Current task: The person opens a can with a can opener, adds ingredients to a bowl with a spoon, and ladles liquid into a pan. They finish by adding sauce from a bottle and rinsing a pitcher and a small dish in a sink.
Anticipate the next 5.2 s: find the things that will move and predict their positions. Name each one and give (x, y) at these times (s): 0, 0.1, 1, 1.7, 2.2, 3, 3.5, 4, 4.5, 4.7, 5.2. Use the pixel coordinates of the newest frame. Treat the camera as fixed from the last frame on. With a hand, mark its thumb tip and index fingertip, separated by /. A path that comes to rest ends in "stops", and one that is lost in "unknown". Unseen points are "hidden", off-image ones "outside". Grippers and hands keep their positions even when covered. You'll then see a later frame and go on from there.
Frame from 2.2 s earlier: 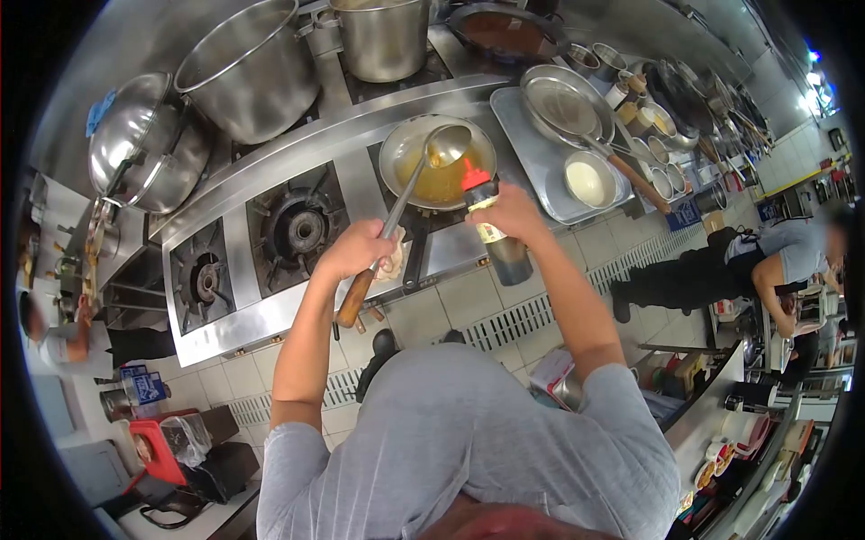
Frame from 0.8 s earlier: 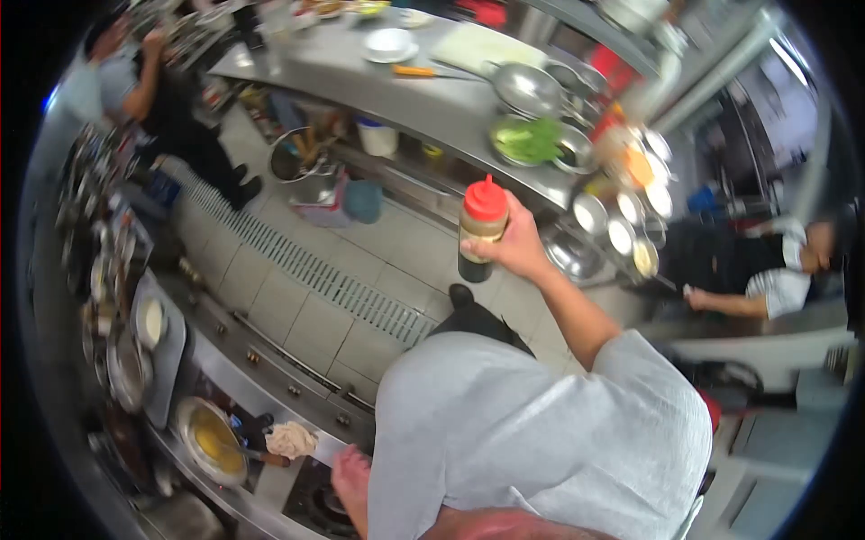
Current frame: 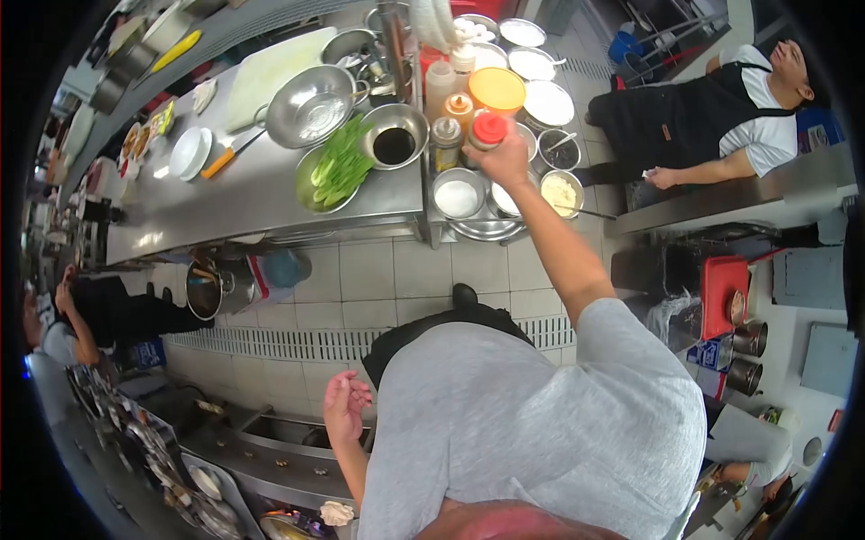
left hand: (342, 379)/(352, 373) (343, 365)/(354, 360) (524, 340)/(532, 337) (616, 424)/(617, 417) (708, 375)/(709, 367) (767, 389)/(768, 383) (784, 365)/(784, 363) (807, 398)/(809, 397) (799, 423)/(803, 418) stops
right hand: (466, 149)/(494, 120) (462, 153)/(486, 128) (530, 426)/(527, 424) (602, 462)/(599, 457) (697, 437)/(691, 437) (786, 395)/(782, 391) (780, 407)/(777, 406) (735, 480)/(732, 479) (720, 499)/(718, 495) (719, 497)/(718, 496) (721, 456)/(719, 455)

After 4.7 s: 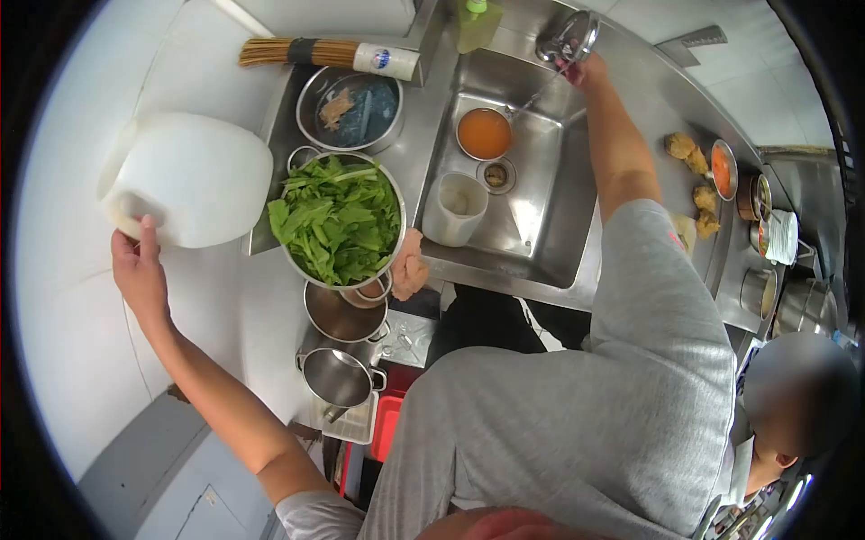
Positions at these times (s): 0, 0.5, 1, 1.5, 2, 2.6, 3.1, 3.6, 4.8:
white plastic pitcher: (188, 180) (201, 241) (218, 297) (285, 285) (564, 220) (326, 263) (332, 298) (345, 261) (540, 172)
small steel bowl: (484, 134) (483, 134) (491, 156) (479, 123) stops
round white sink strainer: (496, 175) (496, 175) (496, 175) (496, 175) (496, 175) (496, 175) (496, 175) (497, 180) (563, 282)
left hand: (148, 217)/(142, 220) (159, 310)/(159, 306) (189, 376)/(179, 360) (260, 363)/(246, 354) (540, 239)/(530, 229) (309, 365)/(296, 342) (322, 390)/(302, 370) (339, 357)/(330, 342) (525, 195)/(511, 178)
right hand: (571, 45)/(566, 45) (495, 145)/(497, 153) (512, 159)/(511, 165) (505, 147)/(502, 148) (563, 82)/(553, 85) (531, 153)/(542, 147) (511, 170)/(520, 168) (504, 179)/(508, 170) (570, 289)/(579, 286)

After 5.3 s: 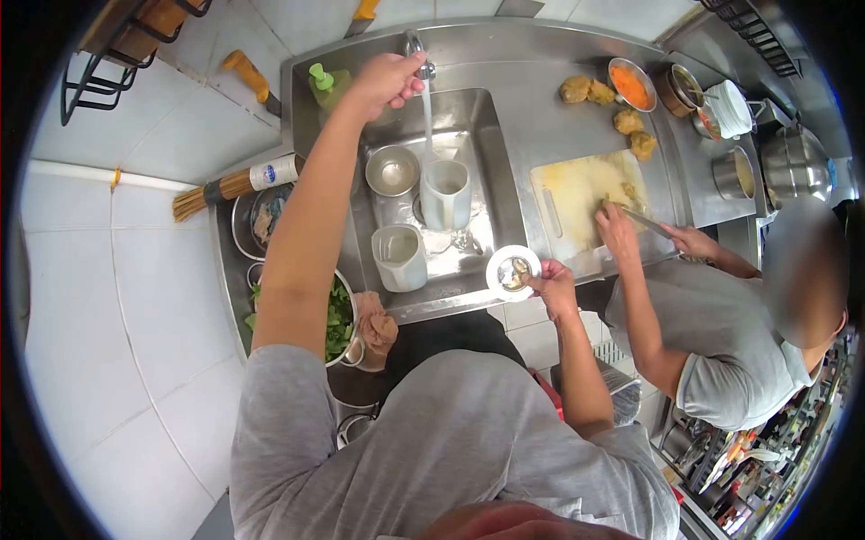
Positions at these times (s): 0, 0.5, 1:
white plastic pitcher: (446, 194) (449, 195) (474, 180)
round white sink strainer: (514, 273) (519, 275) (583, 356)
left hand: (426, 50)/(420, 75) (436, 207)/(434, 191) (444, 166)/(446, 142)
right hand: (524, 275)/(531, 271) (532, 278)/(536, 279) (588, 366)/(587, 370)

